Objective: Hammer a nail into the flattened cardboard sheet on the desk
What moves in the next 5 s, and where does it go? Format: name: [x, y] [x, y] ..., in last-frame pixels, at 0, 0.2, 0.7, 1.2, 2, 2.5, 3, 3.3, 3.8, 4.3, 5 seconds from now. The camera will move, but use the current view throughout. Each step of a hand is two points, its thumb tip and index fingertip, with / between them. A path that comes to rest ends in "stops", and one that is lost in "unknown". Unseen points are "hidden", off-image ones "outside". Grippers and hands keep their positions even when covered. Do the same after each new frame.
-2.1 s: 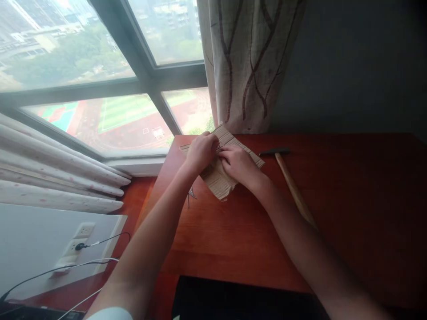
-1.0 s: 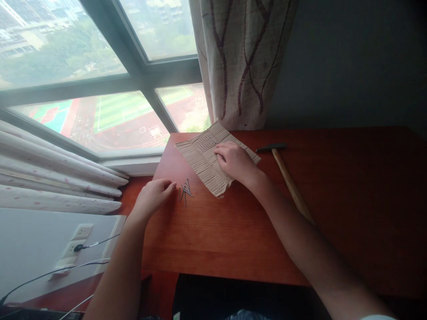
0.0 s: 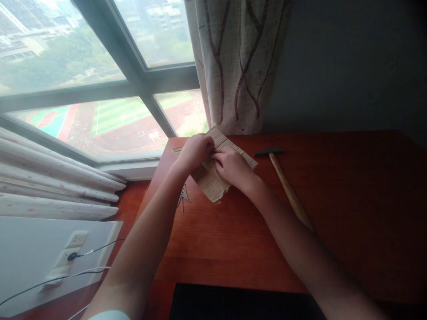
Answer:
flattened cardboard sheet: [214, 163] [214, 163] [214, 163] [214, 163] [214, 163] [214, 163] [214, 163] [214, 163] [215, 162] [202, 153] [201, 153]
wooden-handled hammer: [286, 186] [286, 186] [286, 186] [286, 186] [286, 186] [286, 186] [286, 186] [286, 186] [283, 188] [277, 220] [231, 213]
single metal nail: hidden [213, 144] [196, 172] [179, 198] [177, 202] [176, 203] hidden hidden hidden hidden hidden
left hand: [210, 147]/[213, 150] [208, 135]/[210, 138] unknown
right hand: [215, 160]/[210, 162] [216, 160]/[210, 163] [216, 160]/[210, 161] [216, 160]/[210, 161] [216, 160]/[209, 162] [217, 158]/[209, 156] [271, 161]/[272, 156] [274, 179]/[281, 173] [279, 181]/[279, 177] [279, 220]/[276, 211] [237, 215]/[231, 211]

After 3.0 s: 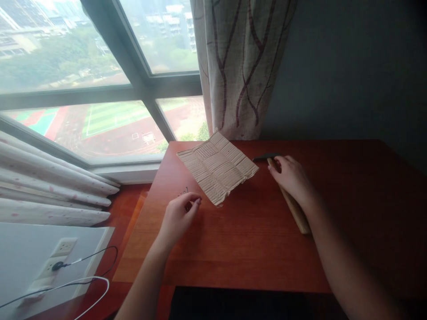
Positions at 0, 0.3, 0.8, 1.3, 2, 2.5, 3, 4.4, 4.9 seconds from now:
flattened cardboard sheet: [218, 166] [218, 166] [218, 165] [205, 156] stops
wooden-handled hammer: [284, 191] [284, 191] [283, 190] [279, 219] [235, 214] [226, 211] [218, 220] [221, 225] [221, 225]
left hand: [200, 201]/[202, 202] [232, 208]/[237, 199] [235, 192]/[239, 190] [220, 181]/[224, 180] [198, 218]/[200, 218] [207, 224]/[210, 225] [212, 229]/[216, 231] [266, 196]/[265, 194] [267, 196]/[265, 194]
right hand: [270, 165]/[271, 161] [273, 182]/[279, 176] [278, 184]/[277, 180] [279, 221]/[276, 213] [239, 216]/[233, 213] [229, 213]/[225, 210] [218, 217]/[215, 215] [256, 173]/[252, 178] [256, 173]/[252, 178]

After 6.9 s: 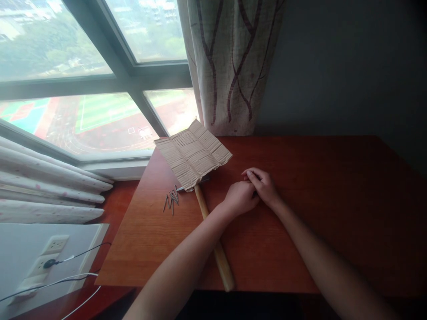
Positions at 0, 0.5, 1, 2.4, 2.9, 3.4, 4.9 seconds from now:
wooden-handled hammer: [209, 226] [209, 226] [209, 226] [209, 226] [209, 226] [209, 226] [225, 213]
left hand: [257, 195]/[256, 193] [257, 195]/[256, 194] [257, 195]/[256, 194] [257, 195]/[255, 193] [257, 195]/[255, 194] [256, 201]/[256, 201] [199, 220]/[201, 219]
right hand: [247, 172]/[243, 176] [247, 172]/[243, 176] [247, 172]/[242, 176] [247, 172]/[242, 176] [247, 172]/[242, 176] [247, 173]/[242, 174] [219, 215]/[219, 210]

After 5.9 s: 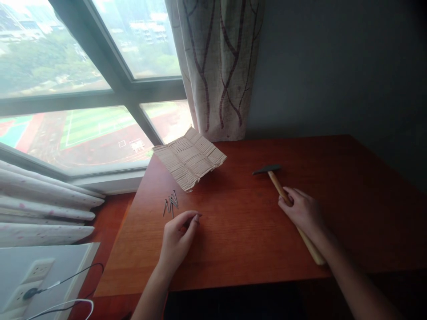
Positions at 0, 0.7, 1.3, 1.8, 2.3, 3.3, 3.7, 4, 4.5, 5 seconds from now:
flattened cardboard sheet: [189, 158] [189, 158] [189, 158] [195, 162] [241, 191] [247, 195] stops
wooden-handled hammer: [290, 204] [295, 202] [286, 188] [277, 175] [277, 175] [294, 207] [304, 187] [344, 157] [319, 148] [325, 151]
left hand: [197, 218]/[200, 218] [190, 208]/[192, 208] [164, 164]/[169, 165] [177, 160]/[187, 160] [221, 189]/[224, 184] [206, 180]/[219, 186] stops
right hand: [281, 197]/[280, 190] [286, 193]/[286, 188] [232, 148]/[230, 148] [209, 145]/[206, 146] [260, 180]/[250, 180] [292, 208]/[295, 209] [299, 199]/[302, 201] [300, 175]/[303, 187] [287, 155]/[290, 175] [289, 158]/[292, 176]

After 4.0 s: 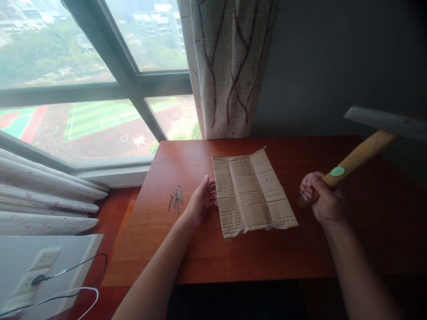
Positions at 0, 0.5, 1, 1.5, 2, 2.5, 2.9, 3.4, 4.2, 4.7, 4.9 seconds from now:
wooden-handled hammer: [357, 157] [330, 147] [336, 150] [323, 139] [328, 147] [329, 147] stops
bunch of metal nails: [175, 199] [175, 199] [175, 199] [175, 199] [179, 197] [182, 195] [183, 196] [183, 194] [184, 192] [187, 190] [190, 189]
left hand: [210, 176]/[224, 184] [212, 176]/[224, 184] [213, 177]/[224, 183] [173, 203]/[170, 201] [169, 204]/[167, 211] [178, 199]/[173, 206] [180, 206]/[175, 207] [178, 200]/[174, 205] [187, 191]/[177, 198] [185, 193]/[182, 194] [186, 193]/[185, 192]
right hand: [309, 174]/[311, 187] [295, 154]/[297, 174] [297, 156]/[299, 175] [296, 145]/[299, 162] [297, 150]/[299, 167] stops

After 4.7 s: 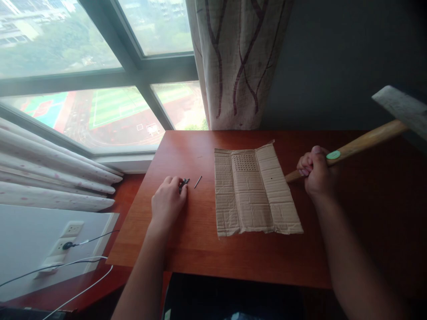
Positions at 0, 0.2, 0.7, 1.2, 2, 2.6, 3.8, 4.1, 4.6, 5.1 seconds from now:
bunch of metal nails: [184, 183] [187, 182] [193, 178] stops
left hand: [185, 185]/[182, 185] [186, 184]/[186, 184] [193, 181]/[194, 178] [203, 188]/[202, 188] [190, 184]/[192, 183] [186, 177]/[187, 178] [184, 176]/[184, 179] [194, 183]/[190, 177] [194, 180]/[194, 179] [187, 176]/[187, 177]

